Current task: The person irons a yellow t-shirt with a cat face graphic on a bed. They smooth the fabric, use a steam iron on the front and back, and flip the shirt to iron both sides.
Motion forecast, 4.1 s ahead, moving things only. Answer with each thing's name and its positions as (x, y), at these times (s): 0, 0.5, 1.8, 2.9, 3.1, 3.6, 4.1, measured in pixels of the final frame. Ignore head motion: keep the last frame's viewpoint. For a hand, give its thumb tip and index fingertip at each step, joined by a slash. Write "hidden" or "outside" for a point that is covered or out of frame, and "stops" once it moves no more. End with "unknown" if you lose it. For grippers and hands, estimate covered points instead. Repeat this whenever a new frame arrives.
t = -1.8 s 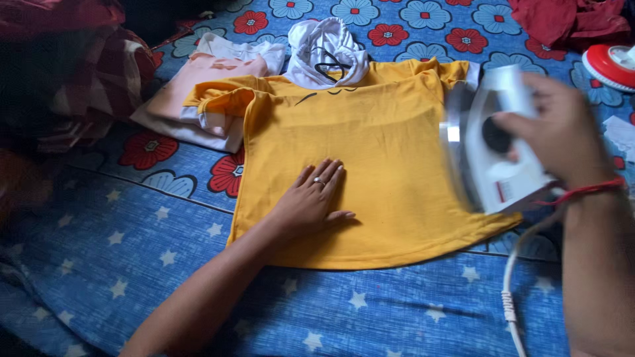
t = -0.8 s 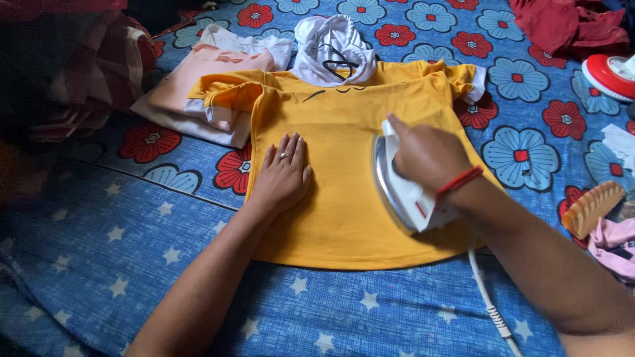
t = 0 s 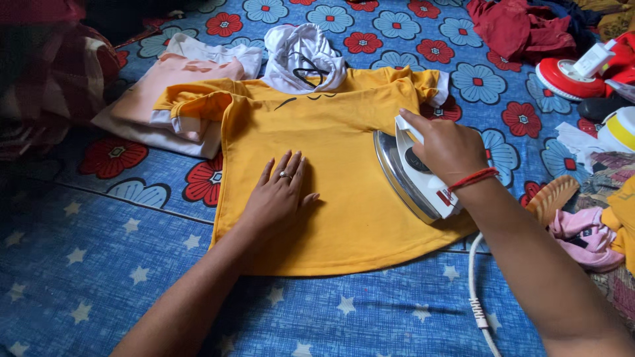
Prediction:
white electric iron: (417, 174) (425, 149) (452, 172) (388, 224) (370, 221) (446, 196) (389, 170)
right hand: (419, 144)/(404, 111) (434, 113)/(425, 90) (457, 145)/(449, 109) (387, 213)/(345, 196) (363, 212)/(327, 186) (451, 170)/(444, 135) (381, 147)/(366, 117)

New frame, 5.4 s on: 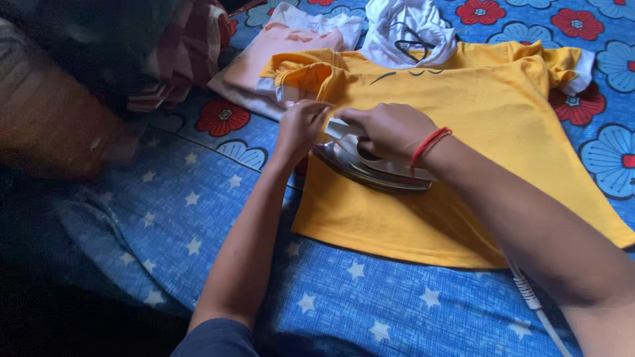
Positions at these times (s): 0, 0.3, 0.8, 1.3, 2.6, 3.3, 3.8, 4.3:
white electric iron: (372, 164) (370, 184) (358, 217) (360, 232) (432, 231) (480, 238) (533, 208) (563, 187)
left hand: (327, 112)/(328, 106) (327, 96)/(356, 115) (330, 100)/(356, 124) (323, 98)/(355, 122) (323, 97)/(357, 121) (325, 95)/(358, 120) (325, 94)/(356, 120) (335, 102)/(355, 127)
right hand: (362, 144)/(339, 117) (360, 173)/(328, 147) (353, 209)/(313, 184) (345, 231)/(311, 203) (423, 221)/(381, 194) (480, 226)/(433, 197) (539, 187)/(530, 147) (569, 168)/(547, 127)

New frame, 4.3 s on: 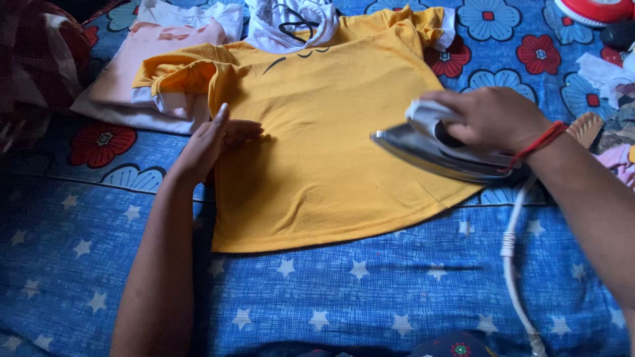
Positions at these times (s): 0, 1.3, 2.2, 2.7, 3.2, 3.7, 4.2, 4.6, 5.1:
white electric iron: (446, 147) (445, 146) (344, 148) (314, 180) (320, 206) (301, 218) (274, 228) (295, 231) (271, 231)
left hand: (223, 108)/(257, 129) (228, 115)/(258, 133) (372, 249)/(380, 232) (364, 245)/(375, 235) (278, 156)/(279, 152) (275, 165)/(279, 158) (262, 157)/(272, 151) (263, 159)/(272, 153) (248, 145)/(259, 139)
right hand: (448, 129)/(422, 96) (442, 124)/(425, 90) (337, 127)/(313, 105) (311, 170)/(274, 152) (320, 194)/(274, 181) (295, 206)/(254, 196) (263, 220)/(233, 204) (289, 219)/(254, 203) (261, 218)/(233, 206)

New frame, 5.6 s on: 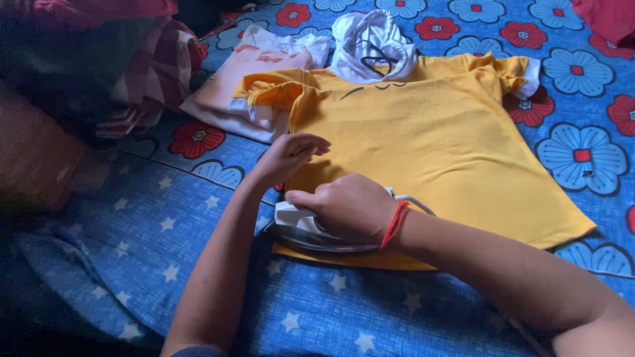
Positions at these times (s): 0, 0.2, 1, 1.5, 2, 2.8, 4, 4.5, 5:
white electric iron: (322, 228) (337, 228) (365, 179) (382, 184) (389, 165) (501, 187) (495, 162) (534, 166) (564, 190)
left hand: (316, 150)/(327, 147) (311, 144)/(322, 142) (315, 155)/(324, 140) (319, 162)/(320, 141) (334, 162)/(315, 137) (332, 164)/(314, 140) (342, 170)/(330, 144) stops
right hand: (314, 211)/(293, 202) (323, 210)/(313, 192) (363, 143)/(367, 134) (363, 159)/(360, 132) (383, 133)/(395, 123) (503, 151)/(517, 138) (500, 136)/(495, 108) (542, 141)/(551, 116) (569, 160)/(578, 137)

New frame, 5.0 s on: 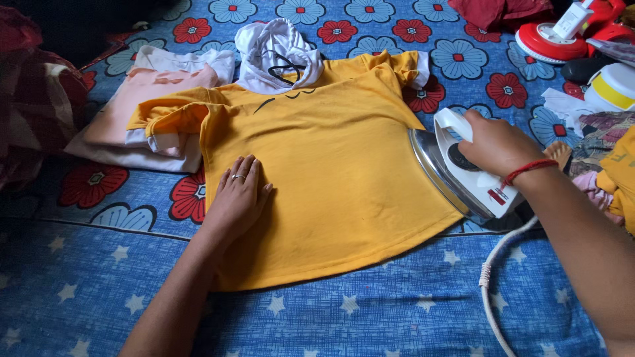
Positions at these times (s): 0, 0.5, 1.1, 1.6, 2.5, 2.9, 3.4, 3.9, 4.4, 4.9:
white electric iron: (466, 174) (453, 147) (455, 197) (375, 183) (413, 196) (389, 240) (386, 227) (456, 170) (455, 153) (414, 204)
right hand: (464, 147)/(469, 125) (452, 127)/(459, 108) (458, 187)/(441, 164) (370, 167)/(361, 146) (413, 187)/(394, 171) (393, 233)/(361, 217) (381, 216)/(366, 203) (455, 151)/(449, 134) (456, 136)/(449, 117) (424, 195)/(404, 186)

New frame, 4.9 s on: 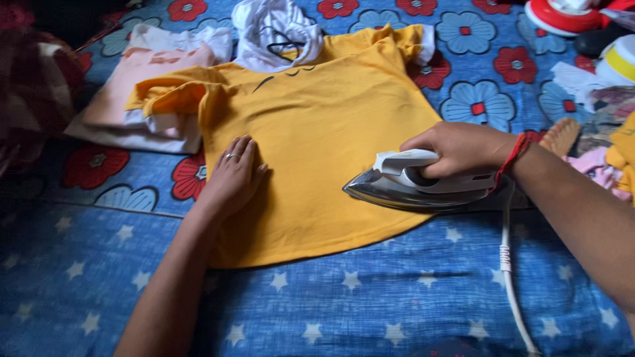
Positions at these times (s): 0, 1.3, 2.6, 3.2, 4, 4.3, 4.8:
white electric iron: (417, 183) (279, 235) (453, 140) (507, 130) (493, 128) stops
left hand: (264, 167)/(249, 142) (256, 158)/(252, 142) (254, 161)/(251, 143) (253, 167)/(249, 150) (215, 175)/(184, 164) (225, 190)/(212, 192) (289, 180)/(299, 184)
right hand: (427, 174)/(407, 165) (276, 223)/(262, 217) (445, 115)/(450, 103) (519, 108)/(511, 131) (401, 208)/(384, 164) (372, 239)/(349, 194) (289, 212)/(308, 180)

